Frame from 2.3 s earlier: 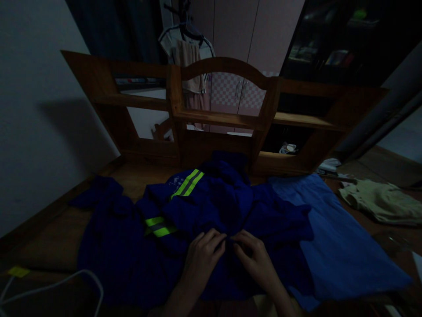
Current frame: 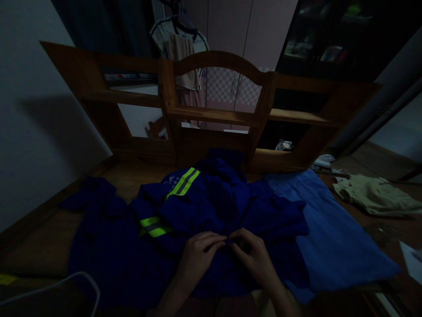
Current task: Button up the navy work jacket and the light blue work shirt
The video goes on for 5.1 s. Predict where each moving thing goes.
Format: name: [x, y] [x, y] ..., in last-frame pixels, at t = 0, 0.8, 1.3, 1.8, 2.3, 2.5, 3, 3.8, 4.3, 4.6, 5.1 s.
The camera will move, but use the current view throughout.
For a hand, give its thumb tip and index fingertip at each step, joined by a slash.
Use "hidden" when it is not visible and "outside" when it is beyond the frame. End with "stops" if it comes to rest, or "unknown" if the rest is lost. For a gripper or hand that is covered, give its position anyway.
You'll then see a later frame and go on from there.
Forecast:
left hand: [223, 243]/[228, 241] [223, 243]/[228, 243] [225, 245]/[226, 244] [212, 238]/[211, 240] [217, 237]/[221, 224] [227, 236]/[241, 225] [232, 230]/[234, 219] [232, 231]/[237, 224] [229, 230]/[234, 222] [230, 232]/[236, 223] [231, 234]/[235, 225]
right hand: [233, 244]/[230, 242] [233, 246]/[229, 242] [232, 246]/[229, 242] [251, 238]/[241, 223] [259, 227]/[265, 209] [256, 225]/[261, 210] [252, 219]/[244, 208] [249, 235]/[246, 233] [246, 239]/[239, 234] stops

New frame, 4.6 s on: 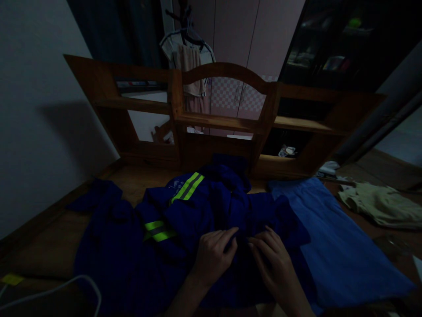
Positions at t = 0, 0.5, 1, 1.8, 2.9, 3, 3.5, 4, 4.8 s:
left hand: [235, 239]/[241, 230] [236, 242]/[240, 232] [237, 243]/[243, 232] [238, 245]/[244, 233] [239, 247]/[245, 235] [239, 247]/[245, 235] [238, 248]/[245, 237] [241, 249]/[246, 238] [238, 241]/[242, 234]
right hand: [253, 249]/[246, 242] [254, 248]/[246, 242] [254, 248]/[248, 242] [251, 249]/[244, 242] [257, 240]/[252, 232] [257, 240]/[252, 232] [256, 240]/[251, 233] [256, 240]/[249, 232] [252, 240]/[245, 231]

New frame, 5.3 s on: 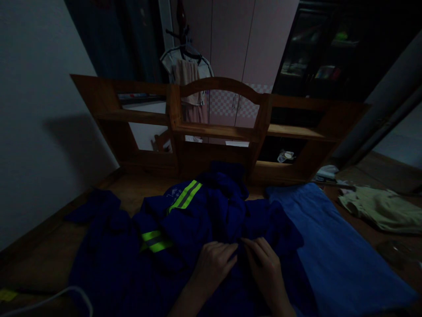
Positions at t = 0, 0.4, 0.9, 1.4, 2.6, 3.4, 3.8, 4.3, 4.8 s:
left hand: [235, 255]/[239, 249] [235, 255]/[239, 248] [237, 256]/[243, 241] [236, 256]/[243, 244] [228, 252]/[227, 248] [252, 271]/[258, 262] [246, 262]/[252, 257] [244, 263]/[251, 257] [248, 264]/[252, 264]
right hand: [249, 249]/[241, 241] [249, 249]/[242, 241] [250, 250]/[243, 244] [250, 249]/[242, 244] [271, 242]/[275, 228] [267, 267]/[264, 264] [262, 265]/[258, 259] [260, 260]/[251, 249] [260, 261]/[253, 255]

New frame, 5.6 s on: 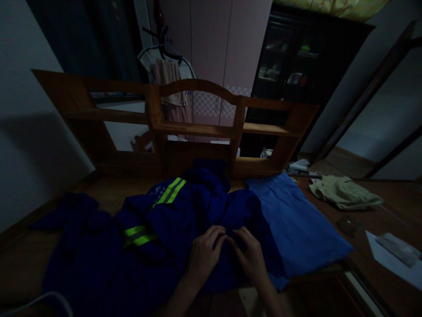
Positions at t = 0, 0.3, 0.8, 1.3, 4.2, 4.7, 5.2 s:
navy work jacket with reflective stripes: [175, 231] [176, 233] [174, 235] [179, 240] hidden [107, 199] [107, 198]
left hand: [224, 236]/[227, 235] [222, 234]/[223, 235] [200, 225]/[197, 220] [156, 208]/[134, 189] unknown
right hand: [232, 238]/[229, 235] [233, 239]/[231, 236] [242, 243]/[239, 240] [307, 214]/[304, 204] [229, 245]/[221, 249] [251, 243]/[246, 245] [270, 243]/[263, 240]

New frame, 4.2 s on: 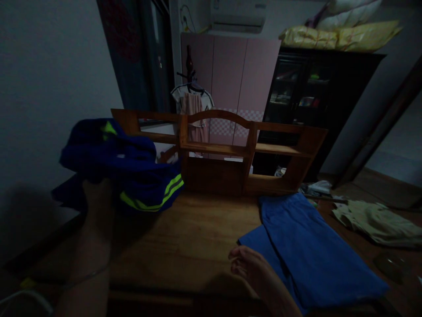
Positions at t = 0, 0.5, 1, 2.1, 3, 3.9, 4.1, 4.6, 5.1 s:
light blue work shirt: [313, 252] [313, 252] [313, 252] [309, 249] [301, 253] [300, 257] [301, 259] [303, 264] [306, 265]
right hand: [242, 251]/[235, 255] [264, 256]/[258, 258] [283, 258]/[276, 256] [297, 266]/[299, 266] [310, 266]/[306, 248] [315, 265]/[309, 262] [313, 264]/[307, 261] [313, 266]/[307, 259] [331, 263]/[321, 256]

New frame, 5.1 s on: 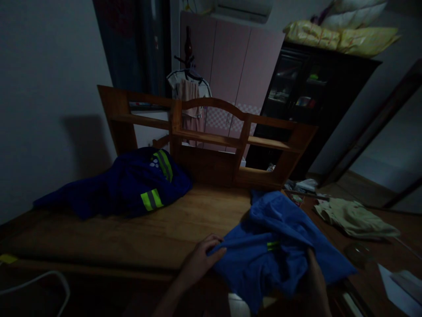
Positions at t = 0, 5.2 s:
light blue work shirt: [280, 244] [214, 218]
left hand: [226, 249]/[227, 253] [152, 251]/[168, 226]
right hand: [305, 247]/[298, 242] [267, 190]/[270, 188]

